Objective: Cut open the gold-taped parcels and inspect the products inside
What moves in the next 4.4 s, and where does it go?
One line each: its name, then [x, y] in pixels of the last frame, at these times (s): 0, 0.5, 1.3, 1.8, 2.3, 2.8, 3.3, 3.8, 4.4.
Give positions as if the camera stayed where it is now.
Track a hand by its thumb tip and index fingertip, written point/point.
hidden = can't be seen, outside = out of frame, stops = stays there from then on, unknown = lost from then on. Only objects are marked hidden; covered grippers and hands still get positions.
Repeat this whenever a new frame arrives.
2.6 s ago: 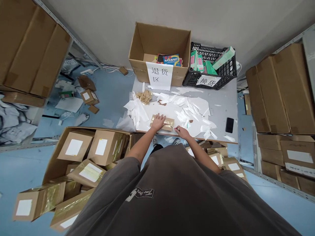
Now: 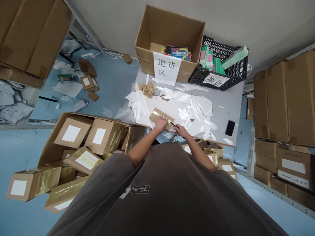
red and black utility knife: [176, 127] [181, 134] [179, 136] [178, 136] [177, 138] [180, 138] [179, 136] [177, 135] [176, 130]

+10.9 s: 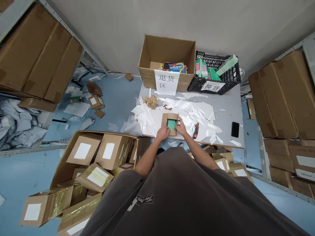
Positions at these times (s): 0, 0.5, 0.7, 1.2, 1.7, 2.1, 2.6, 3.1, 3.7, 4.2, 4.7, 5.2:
small gold-taped cardboard parcel: [170, 124] [169, 127] [161, 126] [154, 124] [156, 123] [158, 124] [158, 121] [156, 120] stops
green product box with white top: [171, 124] [171, 124] [171, 124] [138, 123] [132, 122] [134, 123] [145, 119] [142, 116] [181, 120] [188, 119] [183, 126] [183, 123]
left hand: [169, 130]/[169, 130] [168, 139]/[168, 134] [162, 138]/[162, 131] [155, 135]/[155, 134] [156, 134]/[155, 134] [156, 135]/[156, 131] [156, 133]/[153, 121] [159, 133]/[152, 119] [181, 123]/[186, 119] [182, 126]/[177, 121] unknown
right hand: [175, 126]/[178, 117] [174, 127]/[175, 124] [166, 125]/[166, 123] [158, 124]/[156, 124] [157, 120]/[155, 112] [155, 117]/[155, 112] [153, 123]/[163, 118] [157, 124]/[165, 113] [183, 122]/[186, 115] [185, 128]/[184, 116] [178, 132]/[179, 124] [180, 131]/[177, 123]

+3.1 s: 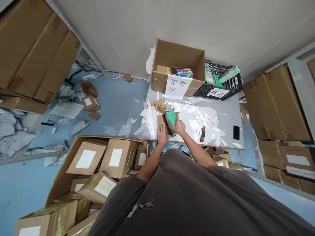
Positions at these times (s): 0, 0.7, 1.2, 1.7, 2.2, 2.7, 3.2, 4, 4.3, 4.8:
green product box with white top: [171, 121] [211, 124] [208, 123] [199, 129] [201, 127] [200, 130] [196, 129] [192, 130] [192, 131] [203, 133]
pink tumbler: hidden hidden hidden hidden hidden hidden hidden [191, 128] [198, 125] [213, 112]
left hand: [171, 136]/[164, 122] [196, 126]/[200, 122] [192, 129]/[188, 124] unknown
right hand: [170, 127]/[177, 116] [199, 126]/[199, 119] [198, 131]/[195, 120] [189, 135]/[189, 127] [190, 134]/[187, 126] [190, 134]/[187, 125] [192, 133]/[190, 127] [193, 133]/[191, 127] [202, 127]/[201, 120] [220, 110]/[220, 103]

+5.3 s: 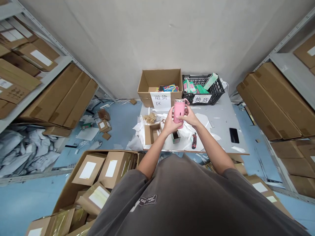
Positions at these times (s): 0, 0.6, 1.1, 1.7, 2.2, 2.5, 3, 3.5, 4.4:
pink tumbler: [179, 111] [182, 111] [181, 113] [181, 113] [179, 117] [178, 119] [178, 120] [179, 122] [179, 129]
left hand: [183, 122]/[173, 105] [187, 123]/[176, 105] [186, 123]/[176, 107] [184, 125]/[174, 106] [184, 127]/[175, 108] [182, 127]/[173, 109] [181, 130]/[172, 110] [179, 132]/[173, 113] [178, 142]/[176, 131]
right hand: [177, 118]/[180, 104] [179, 118]/[182, 105] [178, 119]/[181, 106] [178, 121]/[182, 107] [178, 123]/[180, 109] [177, 125]/[179, 110] [179, 119]/[179, 110] [179, 122]/[179, 111] [178, 133]/[178, 124]

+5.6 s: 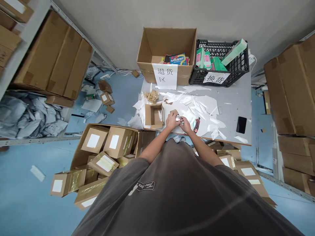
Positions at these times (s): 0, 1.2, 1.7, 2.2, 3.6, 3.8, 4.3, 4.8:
small gold-taped cardboard parcel: [154, 115] [154, 115] [154, 115] [154, 115] [156, 111] [155, 116] [162, 114] [245, 138]
green product box with white top: [178, 121] [179, 122] [176, 124] [180, 115] [226, 61] stops
left hand: [180, 121]/[178, 114] [179, 125]/[179, 121] [177, 126]/[173, 116] [179, 115]/[176, 111] [160, 103]/[158, 95] [155, 127]/[154, 119] [155, 128]/[157, 128] [225, 148]/[227, 147]
right hand: [179, 124]/[179, 117] [179, 126]/[180, 116] [180, 127]/[180, 117] [178, 116]/[179, 110] [179, 94]/[182, 83] [161, 119]/[158, 111] [165, 127]/[165, 122] [235, 155]/[240, 149]

